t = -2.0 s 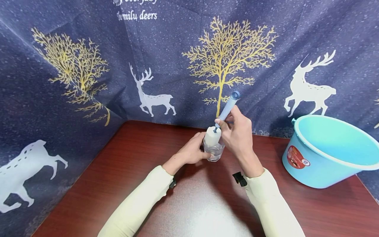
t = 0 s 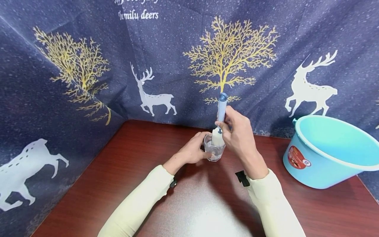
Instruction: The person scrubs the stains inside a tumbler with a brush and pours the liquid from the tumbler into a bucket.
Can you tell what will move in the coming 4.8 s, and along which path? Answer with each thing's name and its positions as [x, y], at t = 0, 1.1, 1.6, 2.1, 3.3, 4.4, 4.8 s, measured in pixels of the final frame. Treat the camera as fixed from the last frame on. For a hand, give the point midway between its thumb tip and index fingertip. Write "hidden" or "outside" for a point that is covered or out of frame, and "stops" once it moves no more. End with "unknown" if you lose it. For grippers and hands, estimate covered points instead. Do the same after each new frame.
right hand: [217, 120] [221, 120] [222, 119] stops

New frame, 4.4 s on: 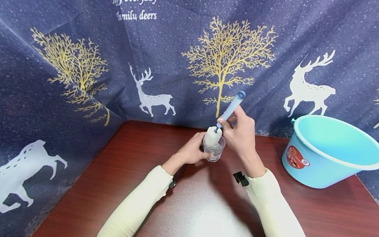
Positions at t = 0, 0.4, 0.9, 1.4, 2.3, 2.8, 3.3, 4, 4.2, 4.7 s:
sponge brush with blue handle: [226, 116] [226, 116] [226, 116] [229, 115] [246, 115] [247, 128] [245, 143] [241, 160] [241, 161] [241, 164]
right hand: [222, 116] [221, 117] [222, 118] [225, 117] [246, 110] [247, 119] [244, 133] [237, 149] [237, 151] [238, 156]

